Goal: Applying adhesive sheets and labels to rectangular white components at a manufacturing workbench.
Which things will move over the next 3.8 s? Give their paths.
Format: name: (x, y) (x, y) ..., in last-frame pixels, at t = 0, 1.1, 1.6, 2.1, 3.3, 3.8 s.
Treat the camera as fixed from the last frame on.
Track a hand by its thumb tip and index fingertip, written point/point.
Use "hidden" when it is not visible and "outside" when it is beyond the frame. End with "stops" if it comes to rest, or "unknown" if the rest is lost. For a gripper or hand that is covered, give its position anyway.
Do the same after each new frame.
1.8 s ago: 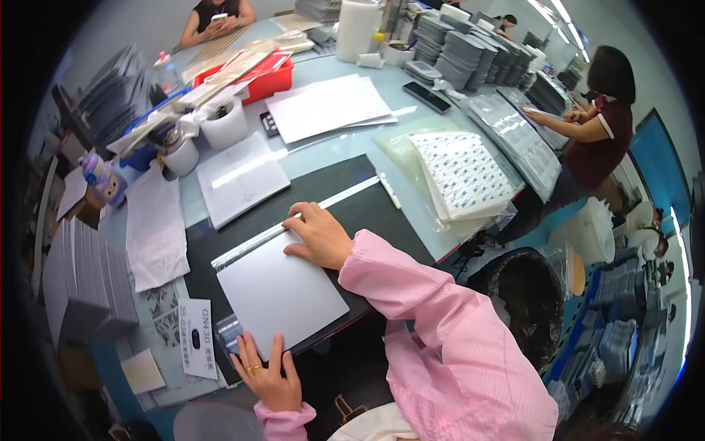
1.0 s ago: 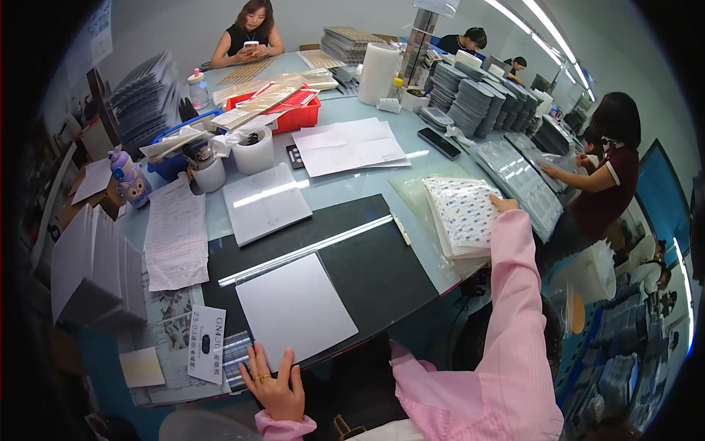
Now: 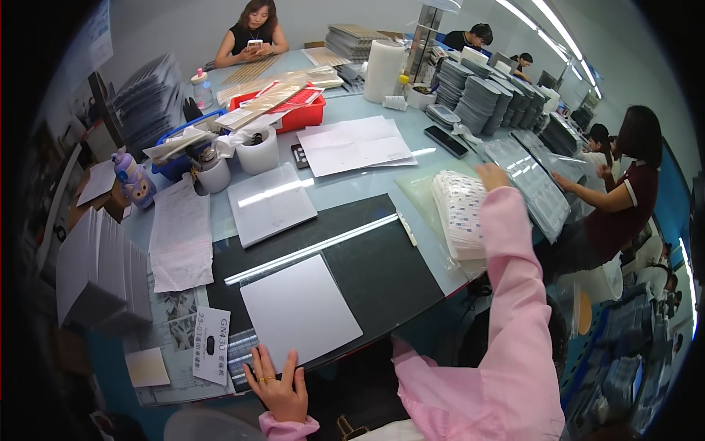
3M adhesive sheet: (467, 207) (411, 248) (350, 306) (342, 309) (344, 319) (351, 326)
left hand: (297, 370)/(291, 355) (354, 362)/(342, 333) (328, 361)/(318, 341) (320, 368)/(315, 353) (307, 375)/(298, 359) (315, 370)/(308, 364)
right hand: (475, 172)/(480, 166) (393, 306)/(390, 303) (326, 351)/(328, 357) (316, 354)/(319, 354) (348, 329)/(347, 334) (369, 336)/(370, 338)

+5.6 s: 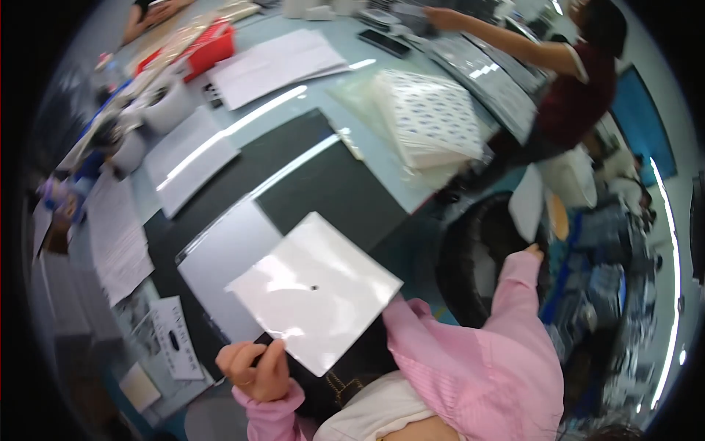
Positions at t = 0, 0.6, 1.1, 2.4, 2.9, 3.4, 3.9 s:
3M adhesive sheet: (315, 289) (329, 287) (298, 325) (251, 261) stops
left hand: (278, 350)/(283, 349) (305, 347)/(312, 341) (292, 376)/(215, 431) (254, 368)/(247, 368) (257, 366)/(250, 367) unknown
right hand: (525, 237)/(521, 240) (415, 275)/(422, 244) (360, 312)/(351, 301) (271, 233)/(260, 219) stops

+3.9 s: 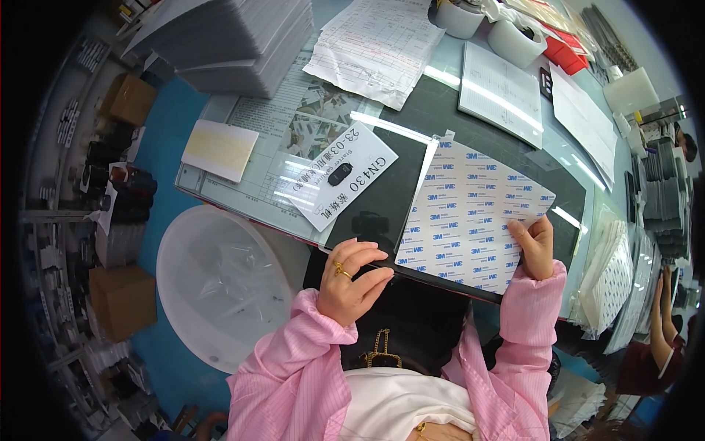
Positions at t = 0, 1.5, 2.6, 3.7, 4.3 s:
left hand: (386, 276)/(388, 273) (375, 273)/(395, 265) (402, 287)/(427, 280) (465, 303)/(484, 290) (336, 226)/(320, 168)

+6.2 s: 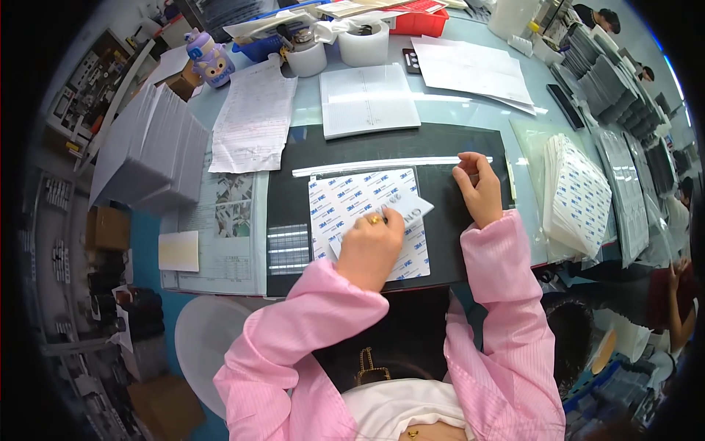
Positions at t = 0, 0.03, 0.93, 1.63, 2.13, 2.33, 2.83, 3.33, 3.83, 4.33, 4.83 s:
white square panel: hidden hidden hidden hidden (307, 191) (321, 165) (362, 109) (354, 119) stops
white GN430 card: (386, 217) (390, 222) (291, 168) (246, 252) stops
yellow and white label pad: (178, 250) (178, 250) (178, 250) (178, 250) (178, 250) (178, 250) (178, 250) (187, 251) (210, 254) outside (266, 15)
left hand: (381, 232)/(385, 215) (386, 237)/(388, 220) (283, 190)/(284, 179) (402, 301)/(391, 256) (298, 253)/(300, 229) (325, 241)/(335, 218) (192, 253)/(153, 247) (192, 253)/(156, 243) (185, 253)/(186, 252) (227, 262)/(228, 260) (228, 267)/(230, 266)
right hand: (456, 170)/(460, 158) (458, 169)/(461, 157) (460, 173)/(461, 164) (452, 249)/(444, 218) (366, 254)/(359, 212) (385, 177)/(390, 146) (400, 122)/(398, 101) (294, 203)/(287, 178) (224, 256)/(202, 210) outside (290, 22)/(289, 13)

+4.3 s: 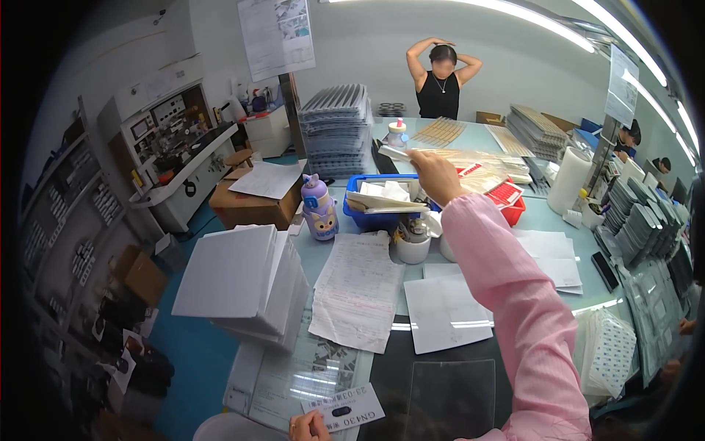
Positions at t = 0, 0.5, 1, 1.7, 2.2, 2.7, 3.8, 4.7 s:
white GN430 card: (342, 410) (342, 410) (342, 410) (342, 410) (342, 410) (337, 412) (371, 379) (364, 383)
yellow and white label pad: (399, 153) (379, 187) (379, 187) hidden hidden hidden hidden hidden
plastic packet with black square frames: (386, 201) (376, 197) (377, 197) (392, 177) (383, 192) stops
left hand: (317, 416)/(318, 414) (314, 419)/(316, 418) (316, 421)/(315, 420) (317, 422)/(317, 421) (321, 427)/(314, 420) (332, 420)/(324, 412) (402, 395)/(390, 372) (315, 353)/(297, 336)
right hand: (413, 160)/(410, 156) (404, 207)/(402, 193) (404, 197)/(403, 185) (423, 167)/(422, 168) (399, 195)/(401, 193) (502, 306)/(496, 301) (510, 364)/(509, 361) (513, 375)/(511, 375)

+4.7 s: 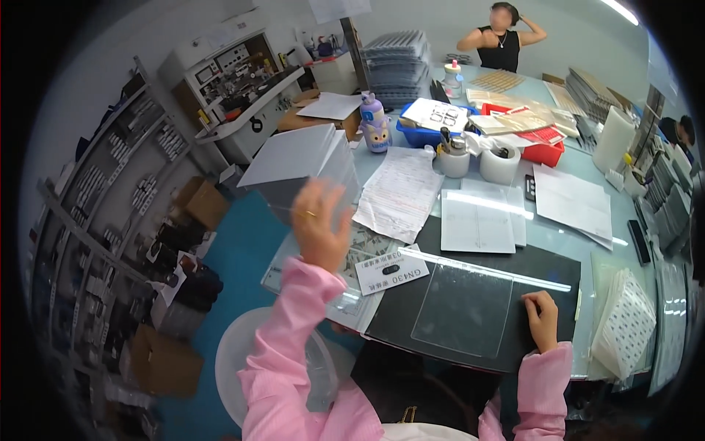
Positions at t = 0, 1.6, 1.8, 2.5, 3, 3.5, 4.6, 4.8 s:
white square panel: (289, 154) (462, 297) (464, 299) (467, 301) (479, 314) (484, 302) (480, 315) (486, 312)
left hand: (351, 211)/(339, 188) (429, 322)/(431, 318) (428, 322)/(429, 318) (428, 322)/(431, 320) (448, 343)/(451, 327) (474, 317)/(475, 302) (502, 293)/(505, 293) (495, 303)/(497, 303)
right hand: (531, 300)/(528, 300) (531, 258)/(524, 265) (532, 260)/(527, 267) (528, 262)/(522, 271) (542, 259)/(536, 276) (522, 273)/(516, 284) (514, 266)/(505, 283) (515, 264)/(512, 282)

